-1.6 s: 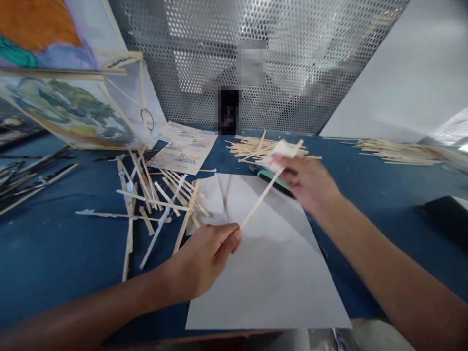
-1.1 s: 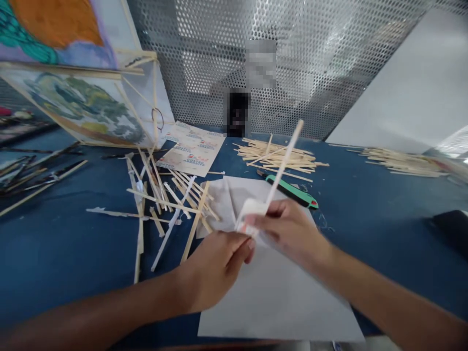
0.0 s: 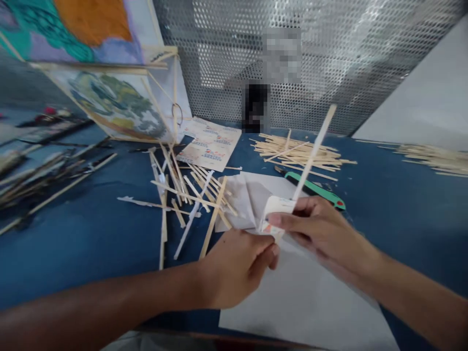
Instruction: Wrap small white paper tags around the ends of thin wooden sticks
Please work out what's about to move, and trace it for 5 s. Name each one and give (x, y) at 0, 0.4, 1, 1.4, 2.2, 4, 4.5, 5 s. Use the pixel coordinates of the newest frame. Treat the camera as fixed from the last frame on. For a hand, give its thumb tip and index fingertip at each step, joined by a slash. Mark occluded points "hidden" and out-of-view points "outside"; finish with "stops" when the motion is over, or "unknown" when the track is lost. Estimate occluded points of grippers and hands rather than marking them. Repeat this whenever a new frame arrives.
long thin wooden stick: (304, 176) (313, 177) (306, 179) (285, 171) (313, 165) (325, 177) (310, 170) (314, 187)
small folded white paper: (276, 216) (323, 145) (424, 128) (318, 174) (315, 197) (292, 201) (273, 212) (313, 171)
left hand: (268, 242)/(265, 263) (268, 240)/(262, 262) (271, 237)/(262, 259) (273, 233)/(265, 259) (277, 249)/(254, 265) (269, 248)/(262, 267) (272, 244)/(267, 264) (274, 252)/(272, 271)
right hand: (306, 161)/(305, 167) (328, 156)/(330, 164) (406, 118)/(422, 136) (316, 173)/(313, 178) (311, 203)/(302, 203) (287, 202)/(295, 213) (281, 192)/(288, 206) (296, 191)/(288, 195)

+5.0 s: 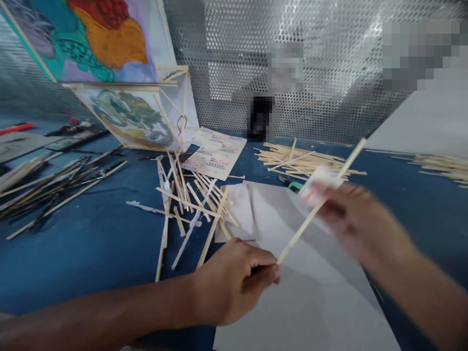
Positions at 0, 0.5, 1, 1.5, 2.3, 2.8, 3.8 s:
small folded white paper: (319, 186) (403, 140) (352, 194) (287, 262) (287, 262) (287, 262) (292, 221)
left hand: (277, 270)/(275, 292) (280, 262)/(273, 287) (282, 254)/(262, 297) (265, 246)/(271, 232) (259, 233)/(268, 222) (254, 224)/(254, 241) (271, 229)/(273, 258)
right hand: (300, 207)/(293, 210) (400, 131)/(421, 155) (303, 217)/(289, 194) (296, 228)/(291, 224) (334, 207)/(330, 205) (336, 185)/(319, 197) (305, 216)/(287, 214)

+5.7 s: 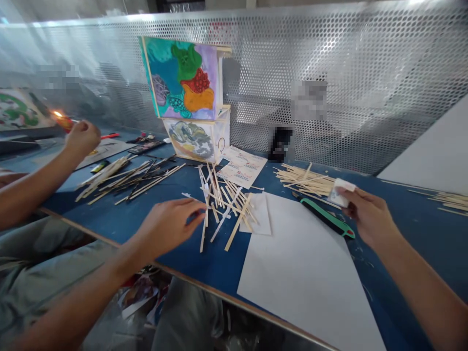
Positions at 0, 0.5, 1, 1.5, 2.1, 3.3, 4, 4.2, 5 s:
small folded white paper: (341, 193) (300, 221) (293, 217) (293, 217) (293, 217) (299, 207) (302, 201) (304, 197) (325, 188)
short flat wooden stick: hidden (247, 199) (277, 195) (278, 198) (315, 204) (298, 202) (301, 210) (302, 208) (306, 212)
left hand: (203, 215)/(206, 211) (245, 198)/(246, 202) (272, 189)/(271, 182) (269, 196)/(272, 188) (273, 209)/(270, 210) (291, 222)/(289, 242) (290, 226)/(287, 248) (290, 224)/(285, 245) (289, 225)/(284, 246)
right hand: (337, 188)/(338, 195) (296, 219)/(316, 229) (303, 216)/(293, 218) (308, 216)/(307, 217) (303, 207)/(295, 206) (304, 205)/(292, 210) (306, 196)/(303, 201) (303, 196)/(301, 202) (320, 189)/(319, 194)

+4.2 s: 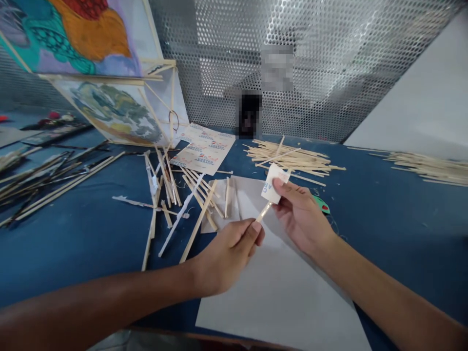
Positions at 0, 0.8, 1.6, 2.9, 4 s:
small folded white paper: (274, 183) (298, 168) (314, 161) (273, 202) (279, 180)
short flat wooden stick: (273, 197) (277, 201) (270, 178) (285, 191) (285, 186)
left hand: (259, 220)/(256, 247) (258, 222)/(254, 249) (252, 215)/(252, 248) (266, 220)/(247, 248) (251, 211)/(236, 234)
right hand: (272, 182)/(272, 189) (293, 169)/(292, 175) (321, 157)/(320, 165) (267, 199)/(260, 210) (275, 176)/(291, 185)

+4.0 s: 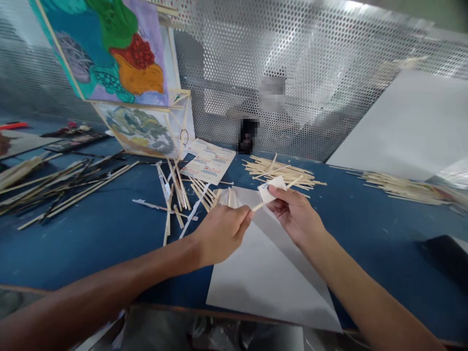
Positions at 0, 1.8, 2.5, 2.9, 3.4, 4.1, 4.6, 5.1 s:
small folded white paper: (272, 190) hidden (272, 205) stops
short flat wooden stick: (276, 194) (241, 213) (249, 207) (246, 204) (240, 207) (241, 209) (239, 210) (246, 208)
left hand: (252, 213)/(240, 230) (206, 215)/(174, 225) (224, 211)/(221, 213) (225, 212)/(226, 210) (227, 214)/(227, 211) stops
right hand: (269, 187)/(281, 194) (426, 230)/(419, 227) (276, 223)/(268, 218) (279, 223)/(273, 222) (272, 224)/(273, 229) (271, 222)/(271, 226) (270, 223)/(270, 227) (277, 218)/(280, 228)

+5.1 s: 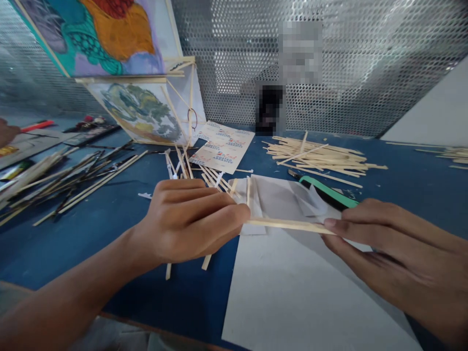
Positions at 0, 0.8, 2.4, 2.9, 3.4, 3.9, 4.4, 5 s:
short flat wooden stick: (290, 225) (273, 210) (114, 186) stops
thin stick with white paper scraps: hidden hidden hidden hidden hidden (198, 150) (297, 179) (325, 224)
loose pile of sticks with paper scraps: (192, 172) (192, 172) (191, 194) (186, 195) (195, 197) (203, 200) (210, 191) (210, 191)
left hand: (246, 219)/(246, 217) (244, 202)/(236, 195) (164, 203)/(177, 196) (142, 187)/(154, 188) unknown
right hand: (328, 224)/(336, 242) (314, 228)/(315, 229) (311, 239)/(298, 237) (309, 233)/(294, 232) (300, 240)/(290, 242) (312, 215)/(302, 215) (335, 184)/(327, 179) (357, 212)/(332, 212)

